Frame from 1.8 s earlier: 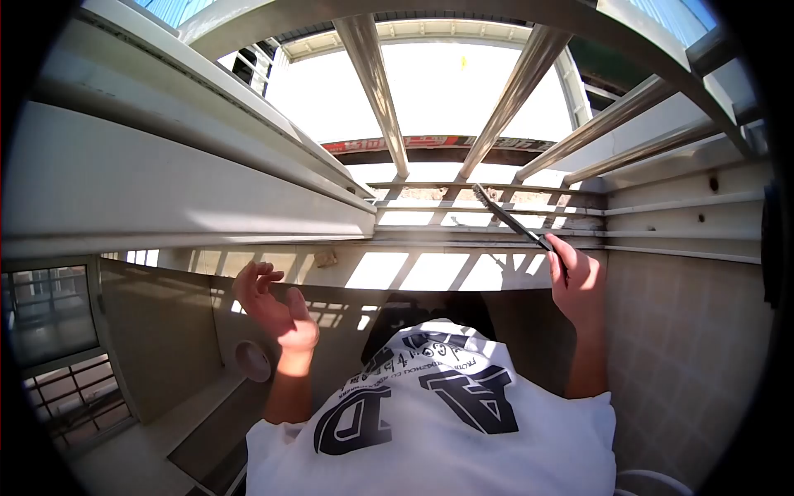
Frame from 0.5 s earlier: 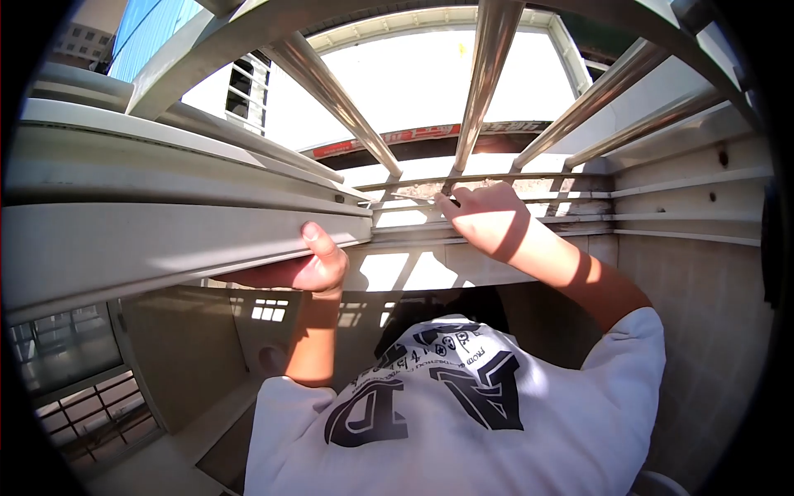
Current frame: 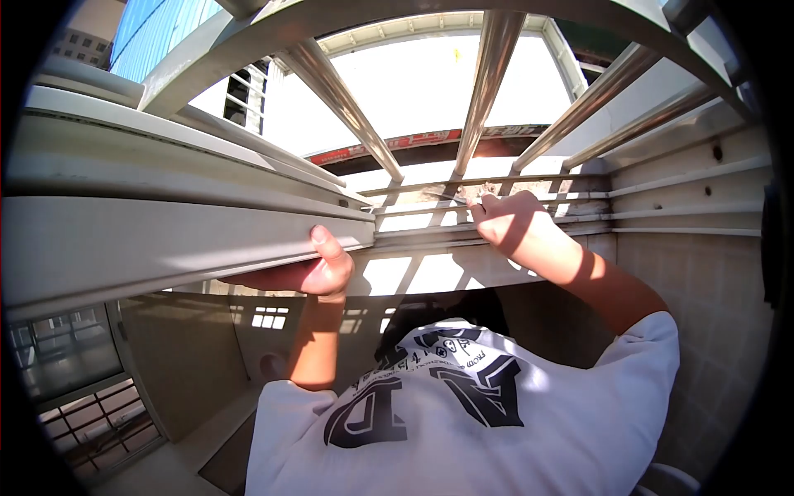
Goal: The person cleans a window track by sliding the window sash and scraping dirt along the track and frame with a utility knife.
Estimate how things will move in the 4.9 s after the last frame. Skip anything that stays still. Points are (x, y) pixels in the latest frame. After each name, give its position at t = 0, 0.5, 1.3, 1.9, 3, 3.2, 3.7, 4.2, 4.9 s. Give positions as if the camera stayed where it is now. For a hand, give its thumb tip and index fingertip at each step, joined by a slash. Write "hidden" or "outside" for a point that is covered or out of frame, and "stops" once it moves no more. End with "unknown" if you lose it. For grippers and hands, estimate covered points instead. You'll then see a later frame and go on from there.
slim black-handled cleaning tool (utility knife or brush): (462, 201) (394, 184) (387, 205) (381, 196) (393, 194) (449, 198) (448, 195) (448, 195) (525, 193)
left hand: (319, 224)/(205, 265) (317, 225)/(210, 262) (313, 227)/(211, 246) (319, 225)/(216, 262) (312, 225)/(218, 271) (312, 225)/(217, 275) (313, 225)/(218, 273) (318, 224)/(218, 274) (314, 222)/(217, 266)
right hand: (489, 223)/(470, 201) (418, 211)/(414, 189) (422, 227)/(410, 200) (412, 223)/(394, 193) (413, 195)/(414, 194) (474, 203)/(463, 193) (473, 193)/(470, 191) (473, 198)/(472, 194) (557, 197)/(547, 193)

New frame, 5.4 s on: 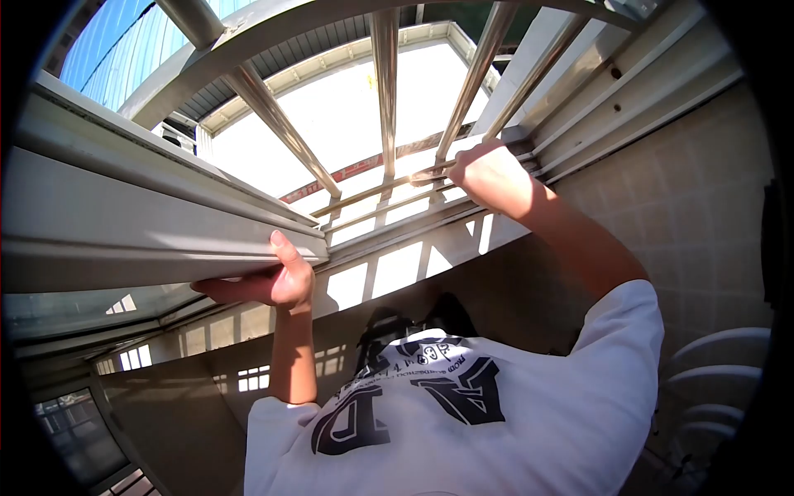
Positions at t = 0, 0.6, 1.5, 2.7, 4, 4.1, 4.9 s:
slim black-handled cleaning tool (utility knife or brush): (444, 175) (471, 165) (454, 164) (469, 163) (513, 150) (490, 159) (488, 155)
right hand: (465, 176)/(465, 175) (496, 171)/(488, 167) (471, 169)/(466, 163) (498, 166)/(496, 165) (528, 141)/(516, 140) (511, 153)/(499, 150) (510, 155)/(508, 152)

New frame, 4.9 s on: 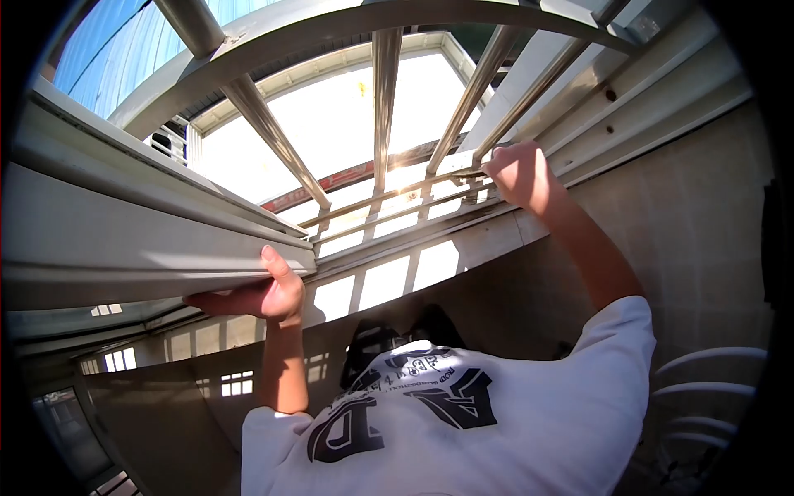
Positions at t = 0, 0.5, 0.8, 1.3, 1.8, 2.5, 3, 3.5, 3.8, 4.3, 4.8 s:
slim black-handled cleaning tool (utility knife or brush): (479, 172) (449, 177) (451, 175) (411, 191) (376, 201) (346, 216) (348, 218) (338, 224) (449, 189) (418, 201) (485, 196)
left hand: (259, 249)/(178, 295) (260, 250)/(180, 296) (265, 249)/(181, 296) (266, 249)/(180, 302) (269, 248)/(181, 302) (266, 249)/(183, 302) (267, 250)/(184, 304) (274, 275)/(189, 303) (288, 330)/(247, 312) (340, 297)/(345, 282) (354, 308)/(359, 297)
right hand: (500, 173)/(499, 171) (472, 178)/(458, 173) (473, 177)/(463, 171) (438, 190)/(430, 187) (408, 191)/(392, 191) (372, 218)/(374, 214) (374, 220)/(373, 220) (369, 223)/(354, 219) (485, 187)/(463, 182) (444, 202)/(431, 199) (509, 201)/(500, 190)

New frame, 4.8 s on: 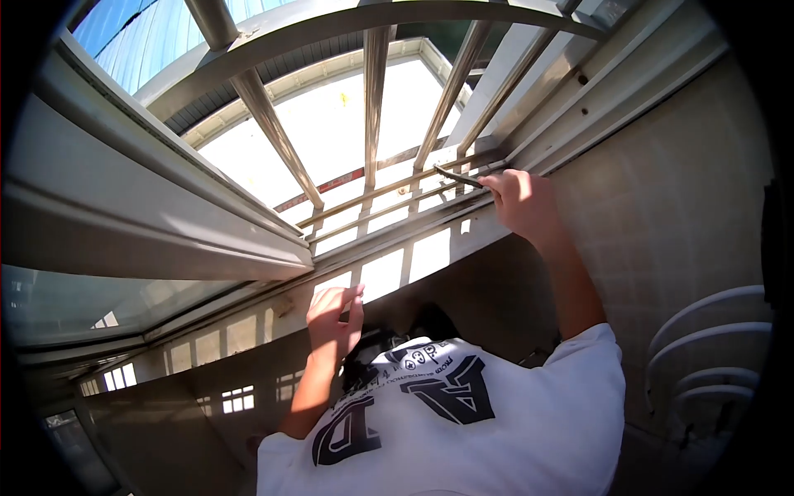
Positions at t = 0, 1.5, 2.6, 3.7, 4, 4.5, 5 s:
slim black-handled cleaning tool (utility knife or brush): (471, 182) (416, 185) (449, 171) (480, 153) (465, 160) (454, 171) (491, 158)
left hand: (355, 299)/(358, 287) (405, 190)/(407, 184) (442, 178)/(434, 177) (476, 160)/(473, 154) (459, 165)/(466, 174) (451, 181)/(442, 182) (483, 164)/(473, 177)
right hand: (495, 185)/(485, 175) (506, 209)/(513, 200) stops

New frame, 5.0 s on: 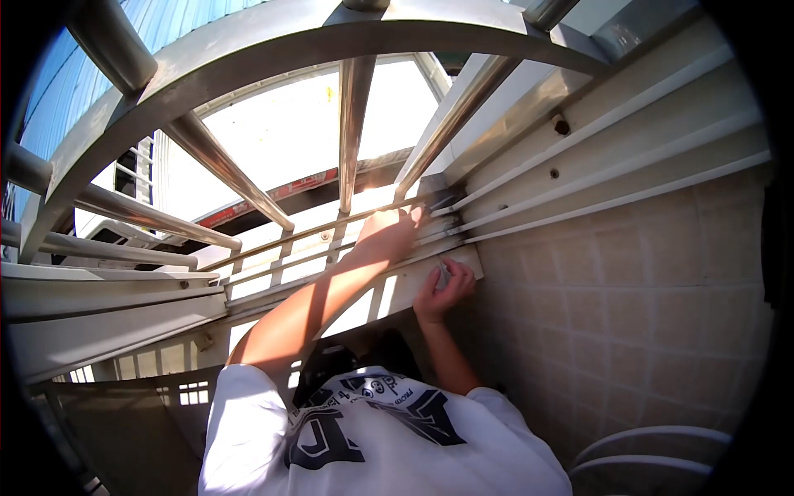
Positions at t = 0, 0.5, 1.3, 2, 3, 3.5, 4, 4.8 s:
slim black-handled cleaning tool (utility knife or brush): (431, 208) (397, 211) (426, 211) (420, 206) (431, 206) (397, 207) (388, 221) (421, 220)
left hand: (417, 216)/(407, 227) (391, 220)/(395, 219) (417, 223)/(412, 221) (405, 223)/(407, 215) (415, 222)/(415, 211) (386, 217)/(395, 217) (377, 236)/(379, 234) (412, 240)/(415, 230)

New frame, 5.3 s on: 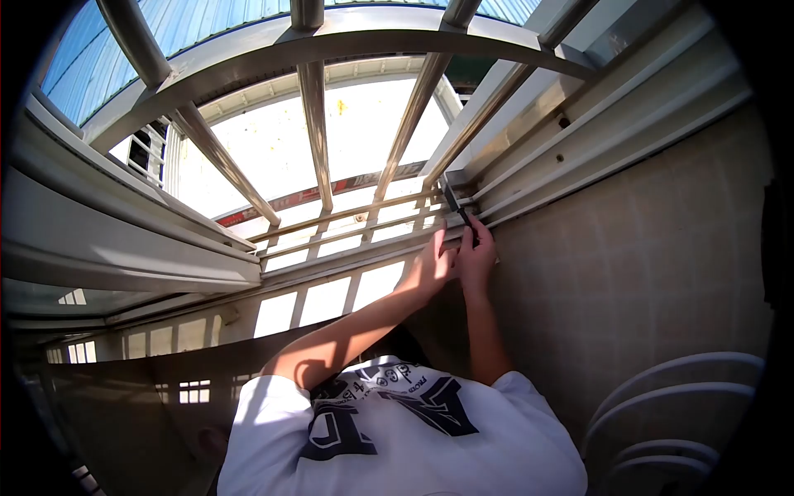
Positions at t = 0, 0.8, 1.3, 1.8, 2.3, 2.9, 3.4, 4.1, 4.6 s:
slim black-handled cleaning tool (utility knife or brush): (460, 211) (462, 200) (438, 225) (419, 213) (407, 222) (374, 220) (359, 239) (329, 236) (279, 242)
left hand: (452, 252)/(452, 230) (351, 283)/(364, 276) (344, 284)/(355, 277) (336, 289)/(349, 281) (331, 291)/(344, 283) (318, 296)/(331, 288) (313, 296)/(326, 288) (303, 300)/(315, 292) (300, 305)/(310, 297)
right hand: (466, 228)/(472, 214) (467, 217)/(468, 203) (455, 247)/(456, 230) (429, 229)/(433, 220) (423, 254)/(420, 234) (386, 245)/(384, 230) (378, 255)/(374, 240) (344, 262)/(341, 240) (299, 271)/(287, 247)

